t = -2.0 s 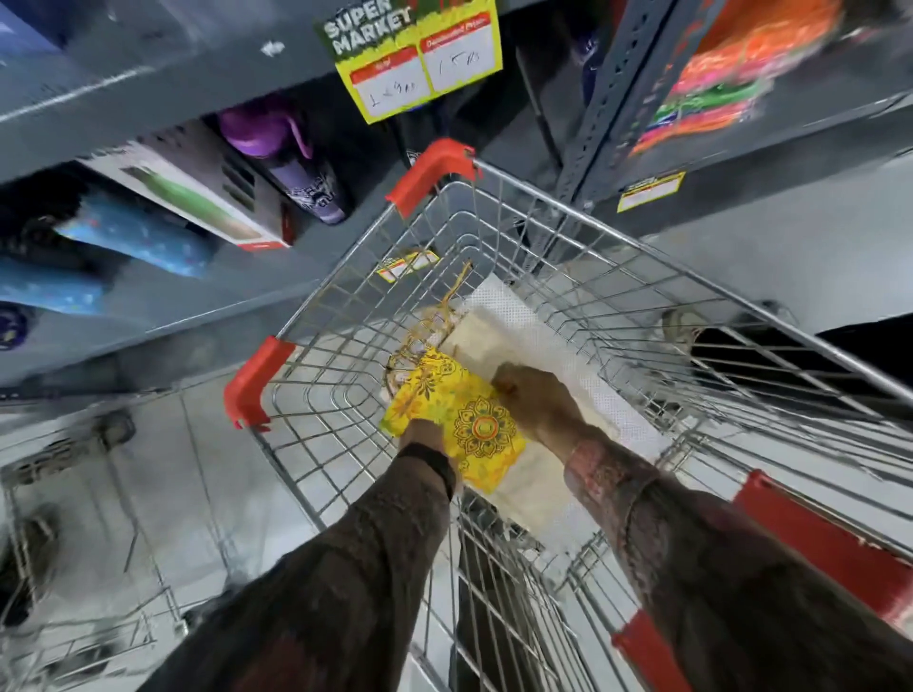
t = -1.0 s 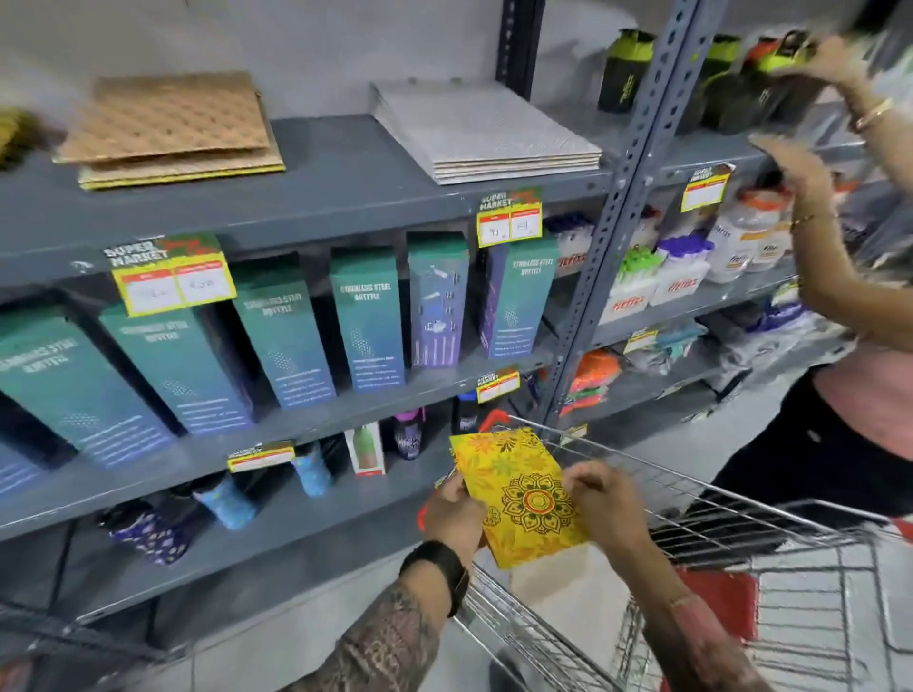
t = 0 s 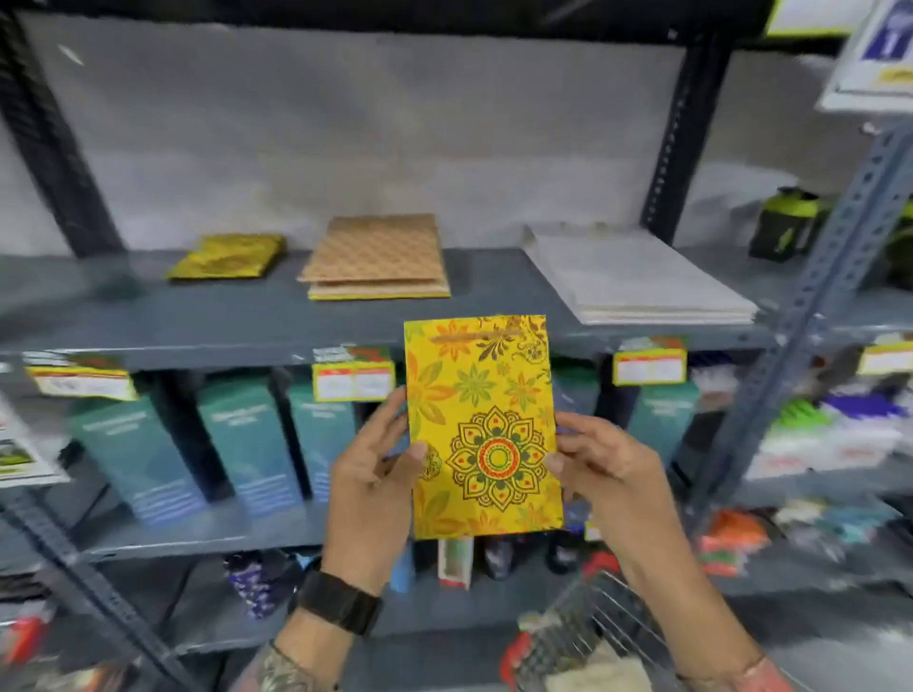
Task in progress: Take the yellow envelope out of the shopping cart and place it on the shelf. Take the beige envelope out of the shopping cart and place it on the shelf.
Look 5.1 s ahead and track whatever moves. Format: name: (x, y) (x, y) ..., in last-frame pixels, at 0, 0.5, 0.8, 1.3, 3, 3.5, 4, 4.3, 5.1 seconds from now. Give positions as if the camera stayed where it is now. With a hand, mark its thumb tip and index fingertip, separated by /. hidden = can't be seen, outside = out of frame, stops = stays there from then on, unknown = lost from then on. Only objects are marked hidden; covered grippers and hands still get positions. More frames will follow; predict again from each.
yellow patterned envelope: (482, 425) (243, 284) (201, 233) (225, 250) hidden hidden (234, 246) stops
beige envelope: (606, 676) hidden hidden hidden outside outside (640, 525) (563, 440) (375, 219)
left hand: (419, 452)/(411, 391) (162, 301)/(156, 242) (153, 243)/(171, 229) (190, 238)/(176, 234) unknown
right hand: (549, 466)/(547, 426) (283, 309)/(267, 269) (228, 255)/(237, 249) (230, 244)/(254, 225) outside outside (748, 577)/(753, 549) (664, 488)/(685, 459) (455, 249)/(431, 233)

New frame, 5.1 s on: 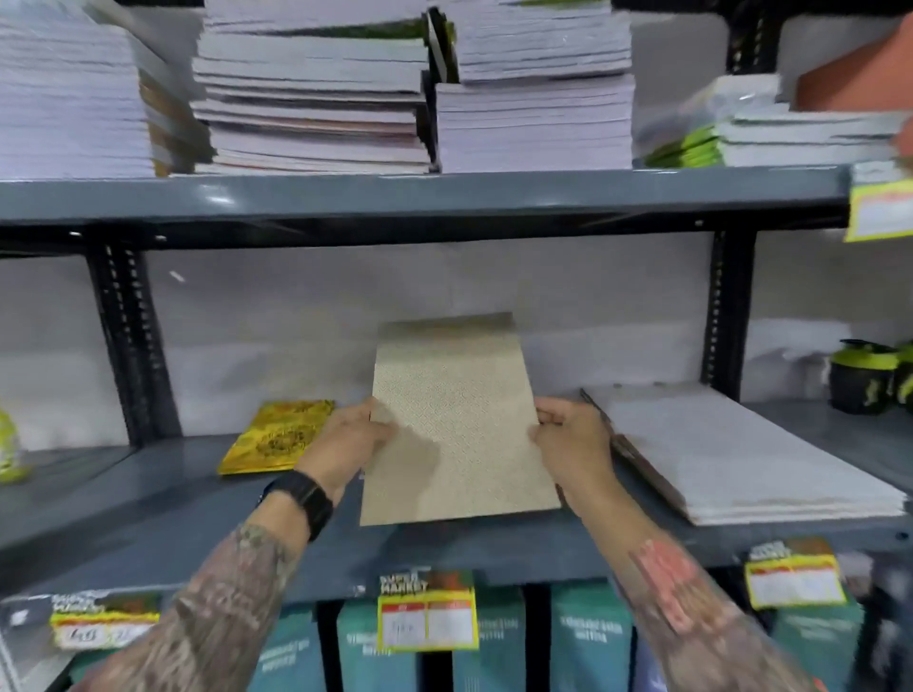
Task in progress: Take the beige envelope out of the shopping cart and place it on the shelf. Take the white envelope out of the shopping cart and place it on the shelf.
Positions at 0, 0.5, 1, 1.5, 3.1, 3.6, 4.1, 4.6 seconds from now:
beige envelope: (454, 418) (437, 421) stops
white dotted envelope: outside outside outside outside outside outside (661, 625) (690, 476)
left hand: (388, 440)/(391, 432) (407, 430)/(382, 417) (427, 482)/(419, 428) outside outside outside (516, 657)/(494, 570) (588, 471)/(602, 435)
right hand: (536, 441)/(511, 427) (491, 427)/(490, 415) (563, 475)/(570, 431) outside outside outside (834, 680)/(813, 639) (787, 458)/(766, 446)

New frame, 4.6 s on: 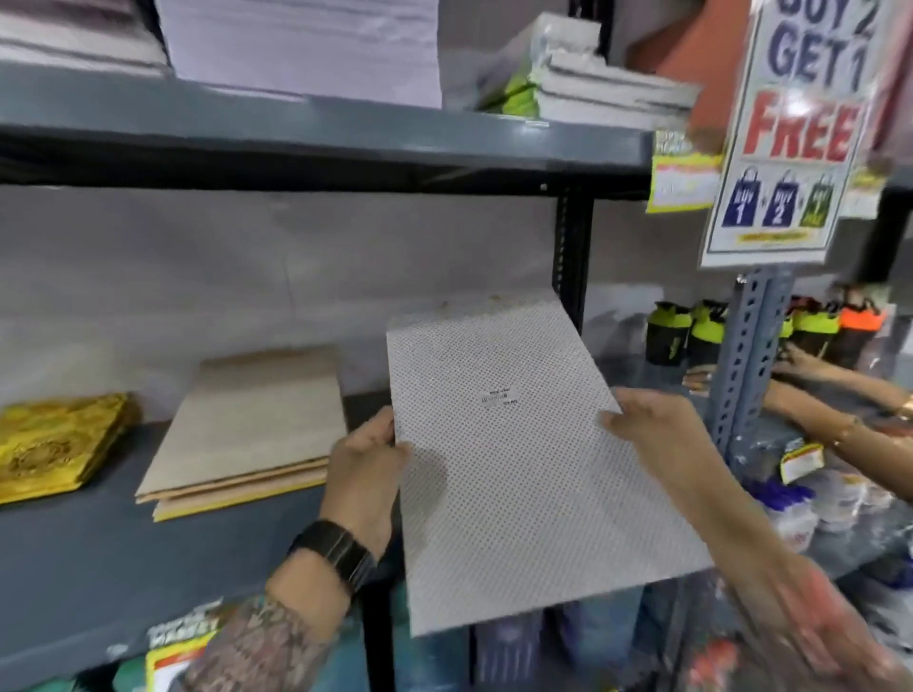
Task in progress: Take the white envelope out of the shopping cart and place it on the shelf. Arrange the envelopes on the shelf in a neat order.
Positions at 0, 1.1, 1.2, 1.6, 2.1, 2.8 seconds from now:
beige envelope: (254, 418) (254, 418) (254, 418) (254, 418) (263, 410) (282, 417)
white dotted envelope: (521, 449) (556, 399) (556, 399) (536, 404) stops
left hand: (417, 459)/(433, 418) (568, 430)/(512, 397) (536, 380)/(526, 389) (476, 406)/(461, 370) (234, 493)/(199, 438) (153, 349)/(173, 381)
right hand: (603, 423)/(586, 414) (624, 417)/(616, 370) (612, 382)/(619, 369) (514, 381)/(527, 339) (286, 455)/(327, 390) (301, 356)/(345, 359)

